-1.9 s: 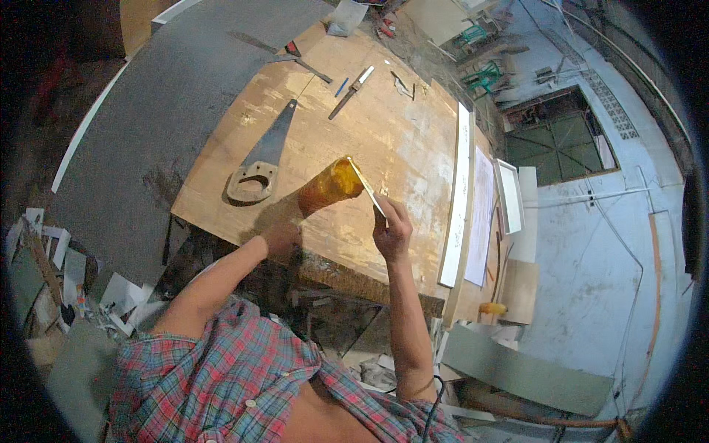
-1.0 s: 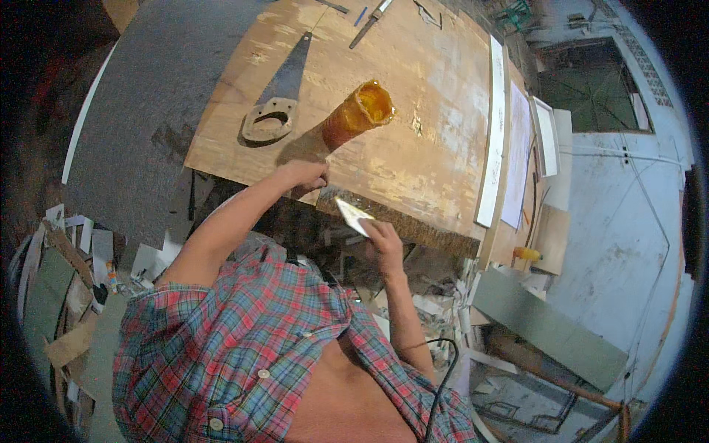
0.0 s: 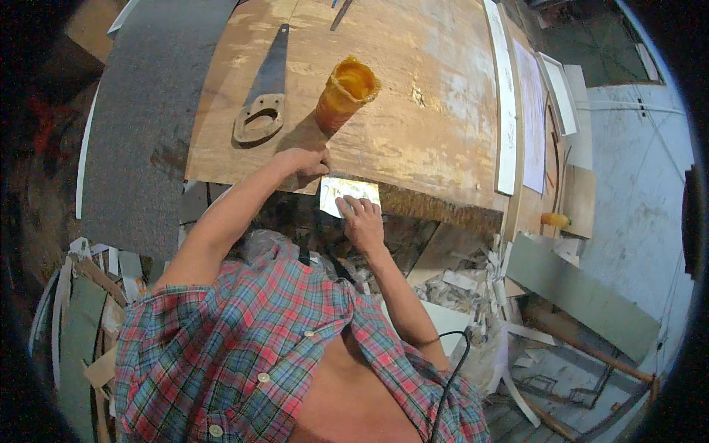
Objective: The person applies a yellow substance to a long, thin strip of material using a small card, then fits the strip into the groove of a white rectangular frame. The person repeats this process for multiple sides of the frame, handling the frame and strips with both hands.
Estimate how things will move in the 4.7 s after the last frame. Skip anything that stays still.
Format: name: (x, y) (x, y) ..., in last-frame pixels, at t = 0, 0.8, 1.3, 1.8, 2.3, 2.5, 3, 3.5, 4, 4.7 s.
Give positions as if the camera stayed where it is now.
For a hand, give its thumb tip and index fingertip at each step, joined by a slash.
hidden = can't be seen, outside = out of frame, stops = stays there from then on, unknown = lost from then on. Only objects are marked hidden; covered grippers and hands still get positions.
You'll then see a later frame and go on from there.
glue-stained white spreader card: (348, 195) (348, 188) (339, 197) (351, 224) (425, 136) (428, 99) (408, 120) (449, 79) (356, 90) (374, 92)
left hand: (327, 173)/(327, 167) (327, 171)/(324, 169) (327, 168)/(327, 165) (327, 171)/(327, 165) (327, 171)/(327, 165) (327, 170)/(328, 164) (327, 171)/(327, 165) (328, 169)/(328, 162) (328, 168)/(328, 162) (311, 163)/(307, 159)
right hand: (352, 221)/(342, 203) (347, 211)/(351, 197) (342, 218)/(337, 203) (360, 241)/(351, 230) (442, 157)/(439, 148) (435, 120)/(435, 107) (414, 145)/(403, 129) (468, 119)/(468, 102) (369, 134)/(362, 85) (470, 248)/(467, 242)

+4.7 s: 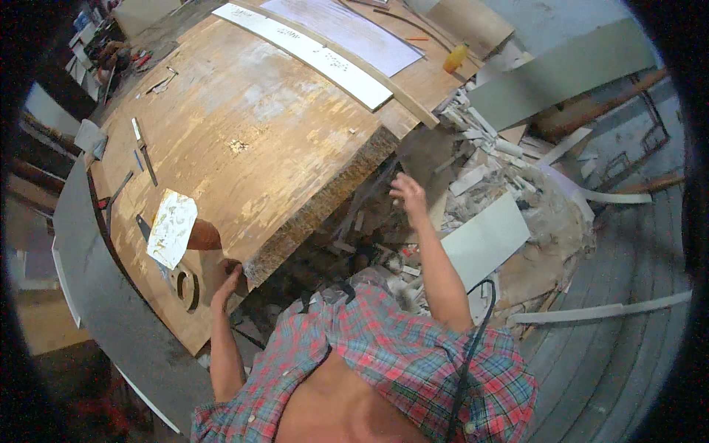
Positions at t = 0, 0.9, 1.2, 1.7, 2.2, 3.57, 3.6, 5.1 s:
wide brown laminate strip: (321, 206) (365, 152) (419, 139) (473, 113) (461, 105) (354, 132) (354, 132) (305, 171)
left hand: (240, 266)/(237, 266) (245, 207)/(240, 204) (312, 116)/(306, 114) (412, 57)/(408, 56) (374, 74)/(368, 75) (301, 158)/(286, 148) (299, 183)/(285, 176) (253, 269)/(251, 266)
right hand: (402, 179)/(400, 175) (429, 115)/(419, 113) (487, 148)/(479, 145) (526, 157)/(520, 154) (513, 121)/(506, 119) (387, 223)/(373, 215) (387, 218)/(373, 211) (361, 84)/(355, 90)

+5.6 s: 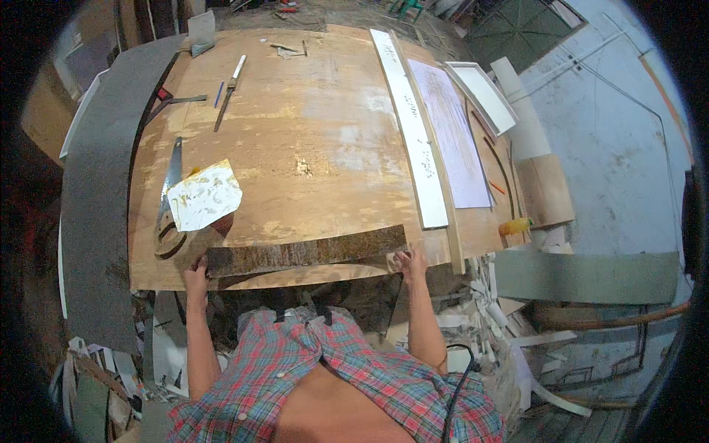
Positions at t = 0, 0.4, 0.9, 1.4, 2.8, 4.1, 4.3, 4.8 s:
glue-stained white spreader card: (205, 195) (205, 195) (205, 195) (200, 193) (341, 238) (484, 240) (382, 266) (348, 259)
wide brown laminate strip: (308, 251) (304, 251) (304, 251) (304, 251) (293, 250) (324, 256) (329, 247) (343, 244)
left hand: (205, 255)/(205, 254) (186, 266)/(187, 263) (181, 250)/(172, 236) (221, 215)/(209, 190) (194, 256)/(199, 255) (232, 294)/(232, 296) (245, 297)/(247, 298) (261, 294)/(263, 296)
right hand: (416, 245)/(410, 242) (425, 263)/(427, 258) (387, 242)/(394, 231) (228, 203)/(215, 193) (362, 243)/(356, 233) (496, 246)/(492, 238) (399, 266)/(401, 256) (360, 273)/(358, 262)

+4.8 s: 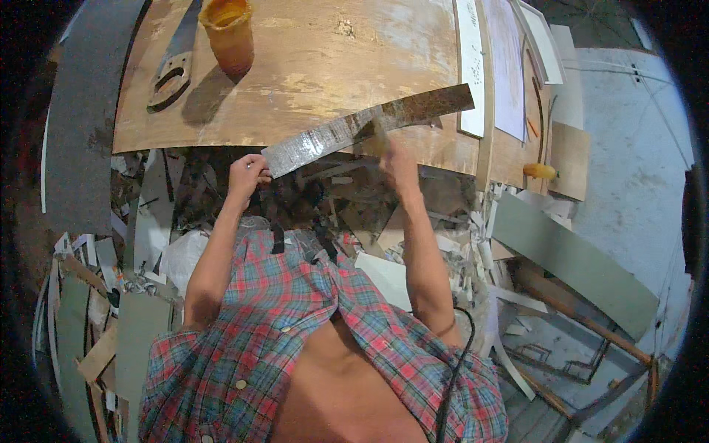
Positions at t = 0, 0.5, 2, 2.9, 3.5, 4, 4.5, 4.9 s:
glue-stained white spreader card: (377, 133) (350, 158) (272, 107) (379, 159) (445, 165) (329, 94) (293, 148) (304, 154)
wide brown laminate strip: (366, 124) (373, 125) (286, 133) (285, 133) (292, 113) (312, 103) (325, 112) (320, 102)
left hand: (264, 158)/(266, 162) (268, 155)/(271, 158) (177, 79)/(178, 77) (157, 111)/(152, 108) (164, 127)/(160, 130) (205, 153)/(207, 150) (218, 151)/(217, 150) (220, 151)/(219, 150)
right hand: (385, 153)/(386, 140) (346, 176)/(348, 160) (301, 100)/(279, 99) (401, 163)/(382, 161) (475, 171)/(459, 164) (349, 113)/(336, 96) (314, 154)/(293, 145) (318, 153)/(310, 146)

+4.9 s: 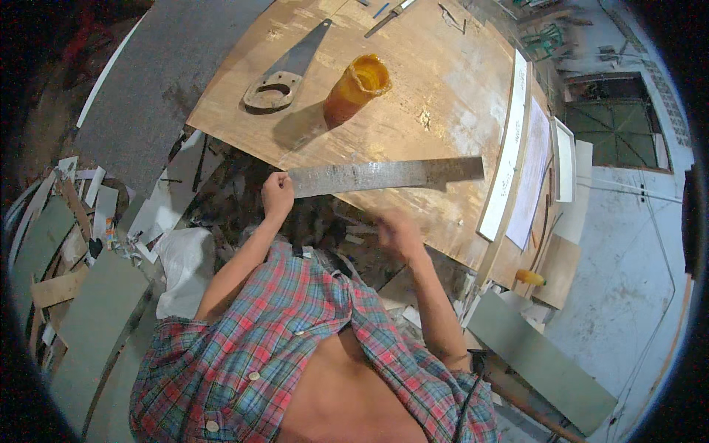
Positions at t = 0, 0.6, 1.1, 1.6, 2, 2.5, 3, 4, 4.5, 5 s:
glue-stained white spreader card: (368, 216) (322, 213) (395, 53) (377, 69) stops
wide brown laminate strip: (385, 174) (391, 174) (393, 171) (396, 174) (382, 163) (420, 180) stops
left hand: (288, 178)/(287, 175) (291, 179)/(290, 178) (287, 179)/(292, 179) (271, 172)/(277, 171) (270, 168)/(280, 172) (384, 249)/(374, 243) (462, 306)/(458, 300) (516, 302)/(517, 288) (522, 291)/(517, 290) (528, 285)/(523, 285)
right hand: (382, 221)/(376, 212) (344, 228)/(341, 214) (400, 95)/(399, 69) (389, 236)/(397, 226) (338, 329)/(335, 331) (404, 351)/(401, 348) (385, 345)/(380, 345) (471, 351)/(469, 350) (512, 343)/(510, 344) (509, 311)/(507, 309)

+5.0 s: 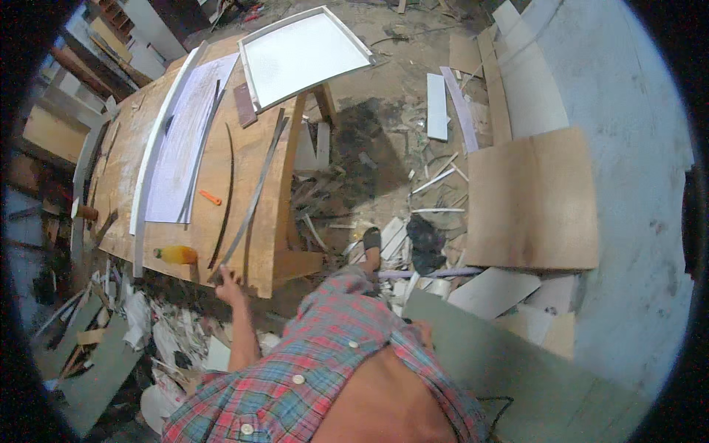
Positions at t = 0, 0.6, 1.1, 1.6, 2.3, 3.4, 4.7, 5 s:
long narrow dark edging strip: (257, 190) (269, 134) outside (417, 26) (378, 22) (353, 56) (352, 53) (351, 50)
left hand: (227, 265)/(232, 269) (192, 201)/(184, 199) outside outside (345, 38)/(336, 47) (383, 81)/(383, 88) (379, 83)/(381, 98) (380, 89)/(379, 100)
right hand: (415, 322)/(417, 318) (445, 172)/(445, 172) (445, 87)/(432, 86) (448, 23)/(435, 19) outside (335, 26)/(333, 30) stops

